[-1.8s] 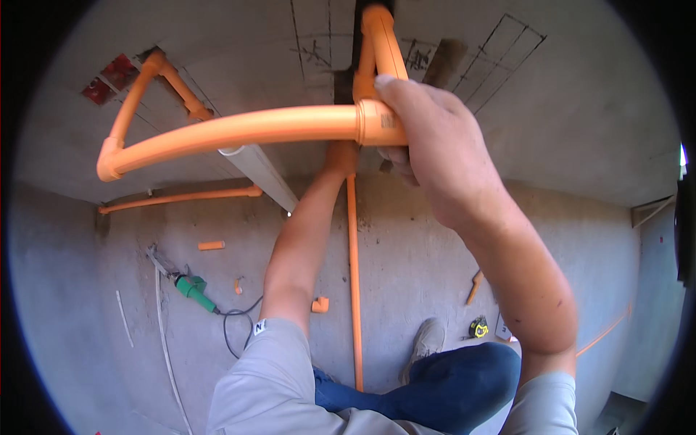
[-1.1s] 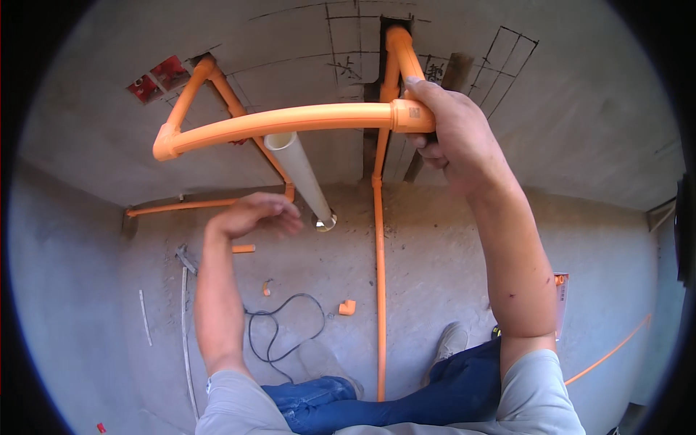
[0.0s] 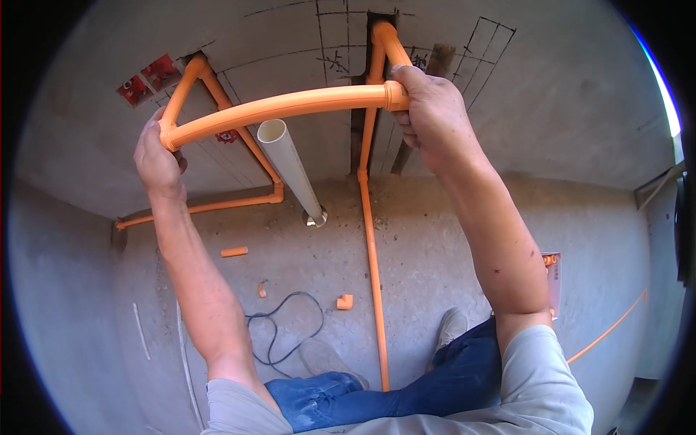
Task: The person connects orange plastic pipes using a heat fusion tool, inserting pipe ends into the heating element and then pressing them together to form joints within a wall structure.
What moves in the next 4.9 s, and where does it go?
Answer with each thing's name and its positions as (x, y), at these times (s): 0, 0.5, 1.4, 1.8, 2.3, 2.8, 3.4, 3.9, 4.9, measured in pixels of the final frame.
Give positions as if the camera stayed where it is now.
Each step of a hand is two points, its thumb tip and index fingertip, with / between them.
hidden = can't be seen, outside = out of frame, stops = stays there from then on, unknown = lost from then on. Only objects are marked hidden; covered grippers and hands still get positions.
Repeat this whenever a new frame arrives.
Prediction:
orange plastic pipe assembly: (288, 104) (287, 106) (299, 103) (282, 112) (280, 118) (284, 116) (294, 106) (290, 106) (290, 121)
left hand: (152, 122)/(170, 103) (151, 123)/(169, 105) (326, 186)/(327, 189) (362, 138)/(353, 127) (367, 126)/(362, 121) (375, 137)/(362, 121) (385, 161)/(379, 159) (352, 113)/(322, 88) (347, 131)/(328, 105)
right hand: (398, 69)/(395, 92) (400, 69)/(393, 95) (416, 57)/(410, 94) (399, 63)/(397, 103) (399, 61)/(388, 96) (402, 115)/(398, 56) (405, 118)/(396, 71) (396, 115)/(393, 75) (404, 132)/(383, 82)

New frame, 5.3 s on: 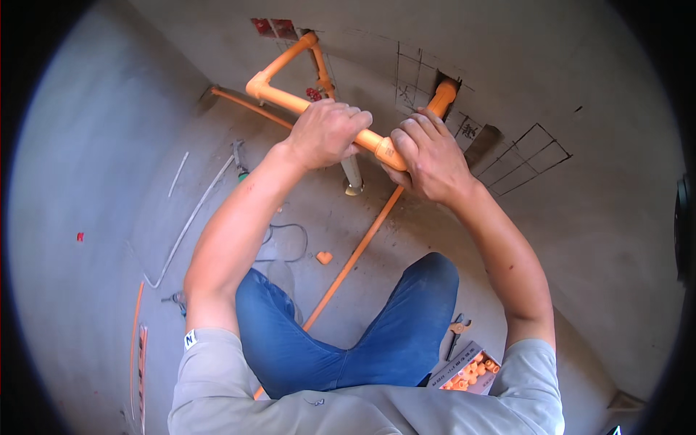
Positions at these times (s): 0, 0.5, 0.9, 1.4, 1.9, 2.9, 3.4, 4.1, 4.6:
left hand: (359, 139)/(357, 123) (379, 175)/(368, 137) (398, 162)/(364, 129) (396, 162)/(368, 130) (394, 182)/(360, 136) (403, 181)/(360, 141) (407, 180)/(362, 142) (400, 178)/(364, 141) (393, 176)/(365, 140)
right hand: (390, 165)/(398, 140) (394, 156)/(398, 138) (395, 156)/(398, 130) (393, 157)/(402, 135) (396, 164)/(397, 139) (399, 163)/(399, 141) (401, 158)/(400, 140) (444, 167)/(445, 136) (399, 145)/(390, 182)

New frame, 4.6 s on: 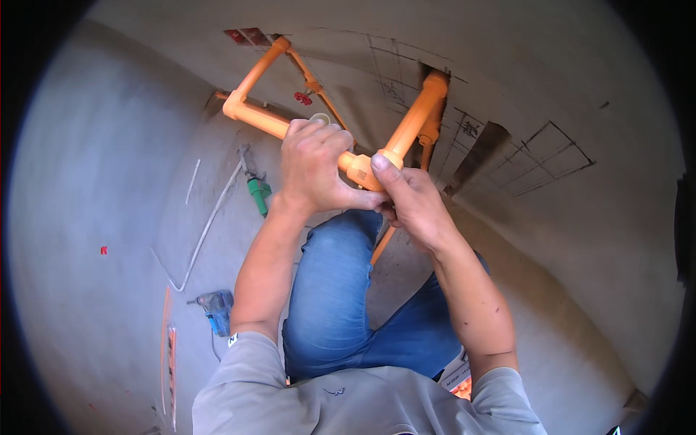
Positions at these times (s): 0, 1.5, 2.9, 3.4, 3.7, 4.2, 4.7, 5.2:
right hand: (375, 158)/(375, 197) (372, 147)/(360, 173) (378, 146)/(371, 175) (379, 146)/(368, 173) (379, 147)/(365, 173) (375, 146)/(364, 174) (380, 145)/(368, 174) (376, 142)/(363, 176)

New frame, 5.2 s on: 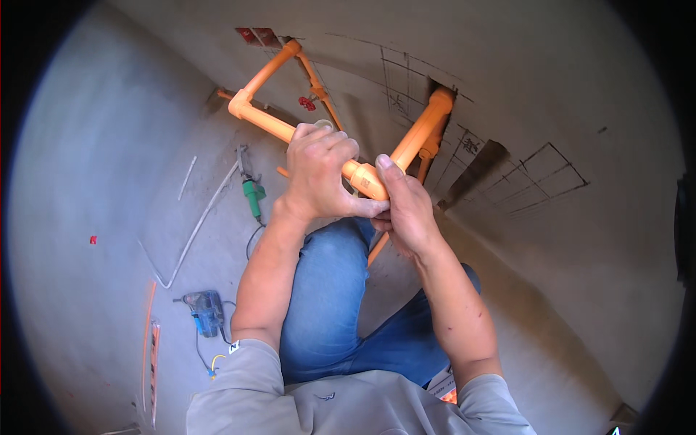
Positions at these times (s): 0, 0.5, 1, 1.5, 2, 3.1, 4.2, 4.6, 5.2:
orange plastic pipe assembly: (304, 141) (312, 143) (308, 144) (305, 148) (307, 146) (369, 110) (374, 100) (390, 93) (346, 109)
left hand: (381, 201)/(345, 164) (377, 196)/(342, 165) (372, 190)/(340, 159) (372, 188)/(336, 155) (372, 196)/(341, 153) (430, 181)/(424, 168) (435, 187)/(432, 163) (443, 188)/(441, 162) (427, 185)/(423, 159)
right hand: (384, 153)/(369, 186) (520, 203)/(532, 197) (603, 163)/(611, 150) (599, 162)/(606, 153) (599, 157)/(602, 152) (532, 216)/(545, 213) (438, 220)/(454, 214) (398, 199)/(410, 171) (385, 178)/(383, 159)

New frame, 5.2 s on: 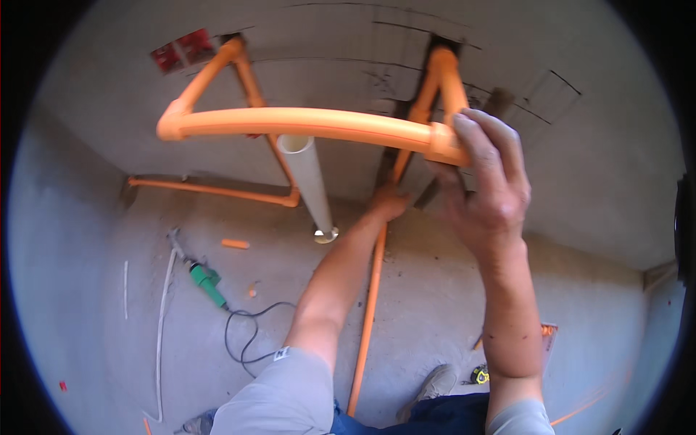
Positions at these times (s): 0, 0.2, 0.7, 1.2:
orange plastic pipe assembly: (315, 122) (337, 114) (337, 106) (305, 104)
left hand: (409, 190)/(393, 167) (428, 195)/(409, 171) (423, 193)/(403, 168) (422, 192)/(406, 167)
right hand: (443, 151)/(458, 115) (463, 157)/(484, 117) (470, 157)/(485, 137) (479, 196)/(487, 198)

